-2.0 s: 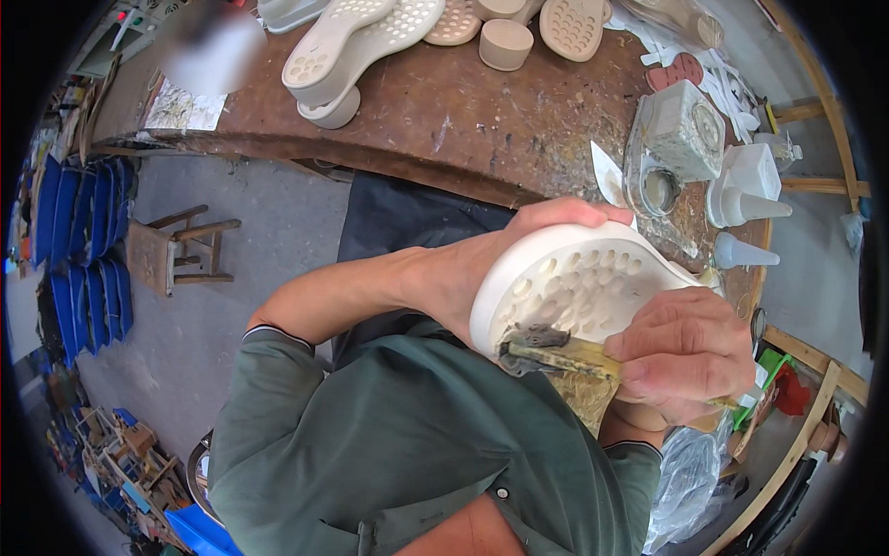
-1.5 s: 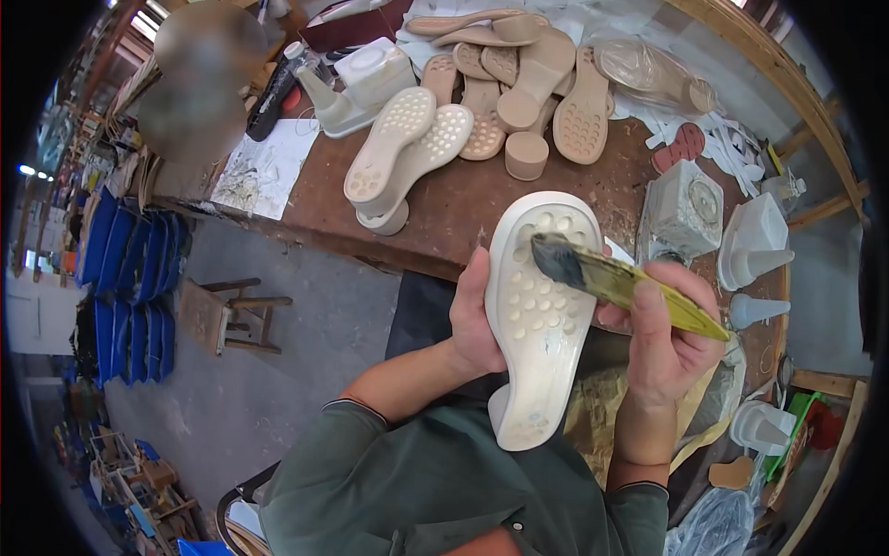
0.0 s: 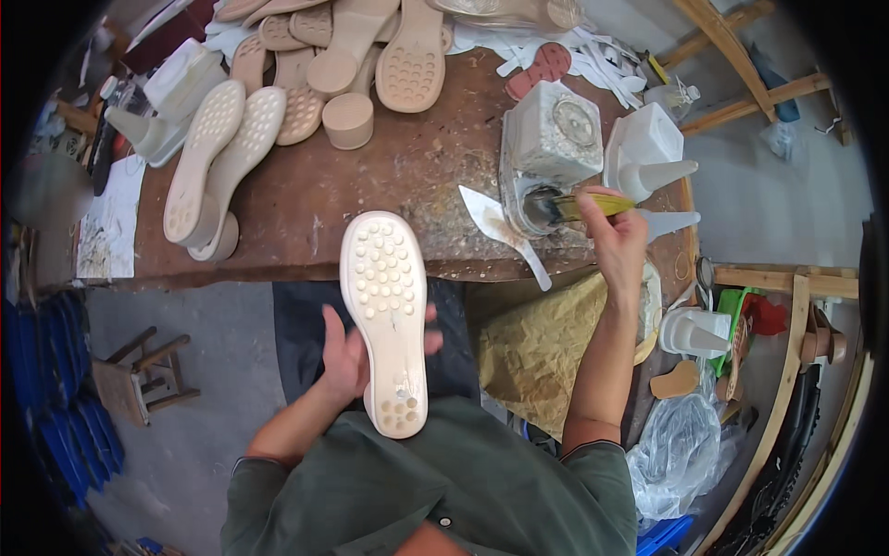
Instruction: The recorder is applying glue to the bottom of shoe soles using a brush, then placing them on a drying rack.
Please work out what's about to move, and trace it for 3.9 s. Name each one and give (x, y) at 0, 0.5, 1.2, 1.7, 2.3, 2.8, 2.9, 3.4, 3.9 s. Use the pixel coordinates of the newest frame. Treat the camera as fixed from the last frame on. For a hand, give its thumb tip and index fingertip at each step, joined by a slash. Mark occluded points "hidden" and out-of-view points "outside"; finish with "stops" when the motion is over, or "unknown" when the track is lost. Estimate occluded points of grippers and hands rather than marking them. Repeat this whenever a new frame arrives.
yellow-handled glue brush: (583, 207) (597, 210) (556, 266) (533, 326) (510, 409) (471, 458) (466, 468) (434, 510) (452, 485)
white heeled shoe sole: (388, 322) (389, 271) (446, 295) (458, 307) (438, 294) (417, 298) (424, 310) (438, 360) (426, 388)
left hand: (324, 303)/(405, 289) (367, 288)/(404, 274) (400, 323)/(456, 291) (404, 357)/(464, 313) (380, 318)/(443, 258) (354, 281)/(429, 243) (361, 284)/(434, 252) (392, 317)/(458, 304) (405, 341)/(448, 344)
right hand: (585, 198)/(584, 194) (594, 199)/(593, 198) (588, 250)/(582, 230) (561, 321)/(563, 288) (533, 419)/(544, 388) (485, 468)/(501, 443) (481, 478)/(493, 454) (445, 522)/(442, 507) (445, 508)/(432, 482)

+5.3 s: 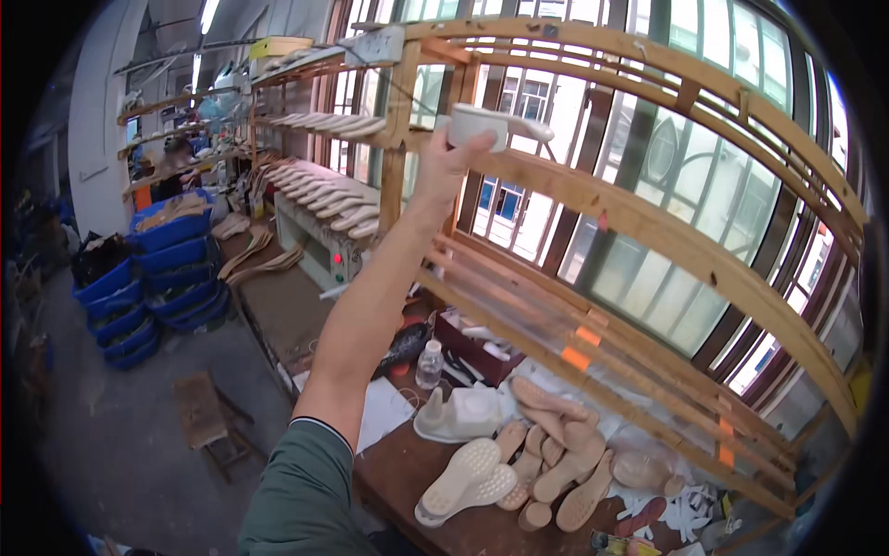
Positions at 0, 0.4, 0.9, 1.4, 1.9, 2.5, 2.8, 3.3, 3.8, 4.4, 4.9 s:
yellow-handled glue brush: (618, 546) (649, 553) outside outside outside outside outside outside outside outside outside
white heeled shoe sole: (456, 480) (456, 480) (463, 471) (509, 551) (536, 542) outside outside outside outside outside outside
left hand: (486, 136)/(483, 129) (489, 222)/(479, 213) (466, 471)/(465, 457) outside/(519, 548) outside/(546, 511) outside outside outside outside outside outside
right hand: (636, 542)/(629, 550) (654, 546)/(655, 544) outside outside outside outside outside outside outside outside outside

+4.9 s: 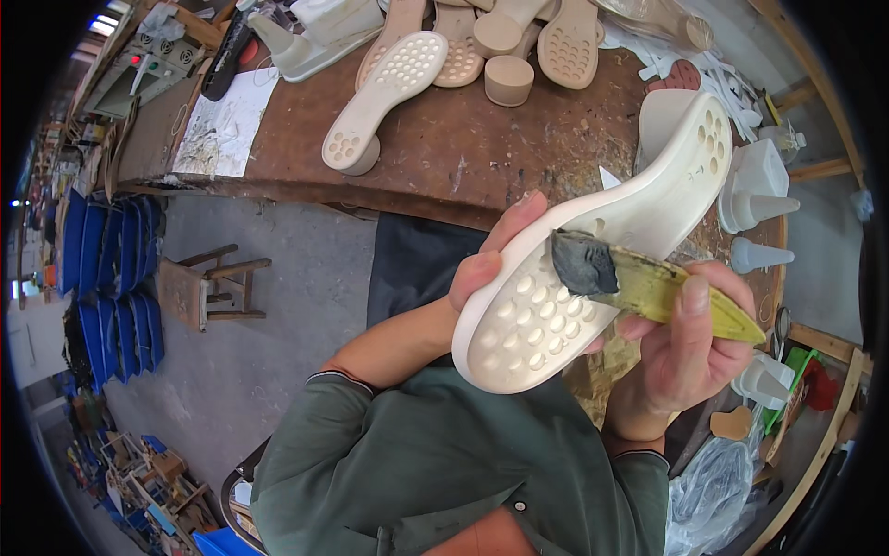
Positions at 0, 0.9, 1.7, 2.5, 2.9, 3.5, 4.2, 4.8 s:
yellow-handled glue brush: (653, 288) (605, 385) (644, 351) (612, 261) (607, 306) (713, 220) (699, 216) (705, 281)
white heeled shoe sole: (597, 250) (601, 308) (590, 299) (550, 264) (554, 254) (501, 265) (525, 222) (585, 265)
left hand: (494, 219)/(607, 223) (548, 362)/(583, 207) (549, 369)/(587, 196) (448, 182)/(574, 161) (461, 173)/(583, 163) (447, 229)/(519, 235) (490, 225)/(534, 220) (534, 271)/(584, 247)
right hand: (680, 300)/(686, 266) (612, 395)/(647, 364) (671, 365)/(686, 325) (622, 263)/(632, 235) (610, 310)/(627, 283) (716, 212)/(714, 207) (704, 208)/(703, 209) (741, 280)/(738, 255)

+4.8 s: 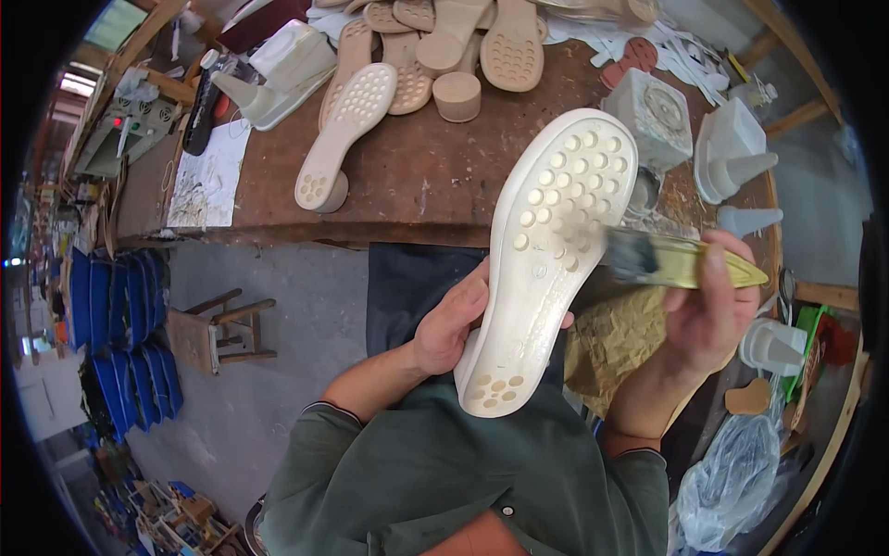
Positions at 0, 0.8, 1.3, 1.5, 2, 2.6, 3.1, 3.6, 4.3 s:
yellow-handled glue brush: (681, 264) (610, 353) (565, 419) (561, 428) (578, 424) (549, 432) (594, 343) (689, 201) (710, 208)
white heeled shoe sole: (546, 267) (552, 306) (524, 297) (526, 294) (551, 294) (564, 318) (523, 337) (476, 215) hidden
left hand: (487, 280)/(548, 249) (475, 324)/(550, 283) (454, 306)/(537, 245) (457, 279)/(540, 236) (504, 252)/(572, 240) (542, 259)/(587, 264) (532, 261)/(566, 278) (389, 208)/(461, 185) unknown
right hand: (719, 256)/(714, 230) (640, 360)/(647, 330) (588, 431)/(603, 402) (577, 440)/(597, 414) (586, 430)/(602, 403) (542, 464)/(568, 410) (587, 391)/(569, 369) (703, 191)/(691, 177) (727, 206)/(716, 197)

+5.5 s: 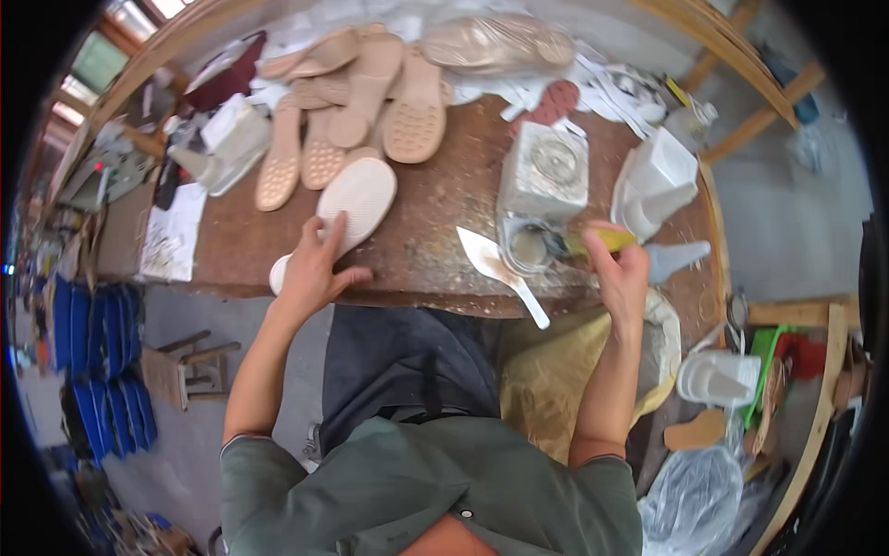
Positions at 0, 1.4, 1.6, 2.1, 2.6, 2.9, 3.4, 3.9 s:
yellow-handled glue brush: (590, 242) (598, 272) (567, 297) (518, 296) (506, 332) (472, 359) (410, 377) (393, 364)
white heeled shoe sole: (340, 220) (378, 272) (385, 294) (383, 328) (385, 336) (376, 330) (360, 317) (346, 320)
left hand: (358, 266)/(340, 215) (398, 345)/(333, 253) (328, 288)/(395, 288) (267, 357)/(353, 334) (273, 381)/(339, 335) (276, 365)/(356, 316) (280, 369)/(333, 293) (290, 316)/(383, 284)
right hand: (593, 236)/(592, 230) (605, 259)/(603, 255) (595, 284)/(592, 268) (546, 284)/(551, 264) (541, 327)/(549, 304) (493, 369)/(516, 343) (420, 393)/(442, 365) (413, 367)/(424, 338)

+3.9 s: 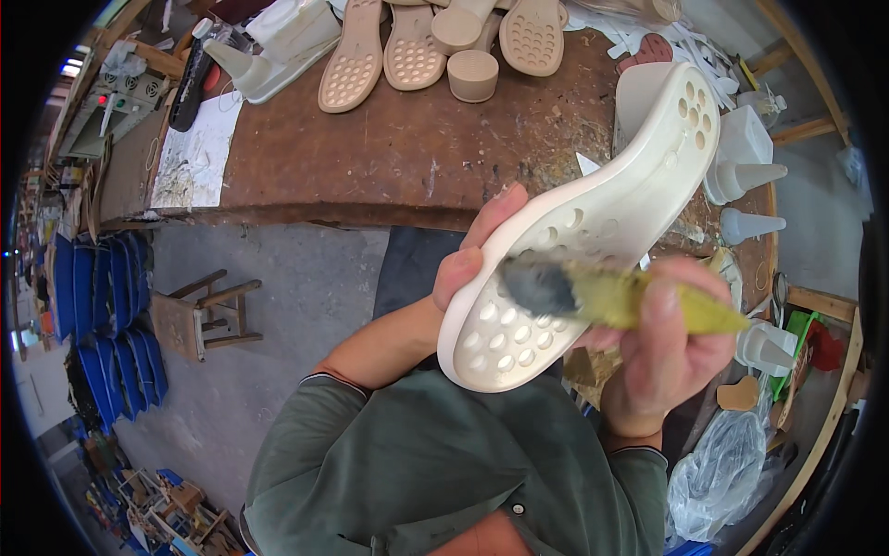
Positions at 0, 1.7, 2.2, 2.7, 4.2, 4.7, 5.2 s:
yellow-handled glue brush: (618, 297) (592, 384) (642, 223) (599, 258) (692, 195) (699, 214) (662, 244)
white heeled shoe sole: (586, 236) (577, 312) (516, 252) (533, 246) (518, 229) (523, 213) (584, 242)
left hand: (443, 231)/(569, 198) (528, 388)/(571, 233) (434, 188)/(538, 142) (420, 164)/(564, 145) (487, 229)/(529, 237) (483, 209)/(531, 214) (534, 244)/(580, 236)
right hand: (657, 301)/(661, 267) (596, 406)/(612, 375) (669, 226)/(666, 195) (610, 259)/(620, 229) (692, 184)/(690, 185) (701, 203)/(699, 203) (691, 236)/(684, 218)

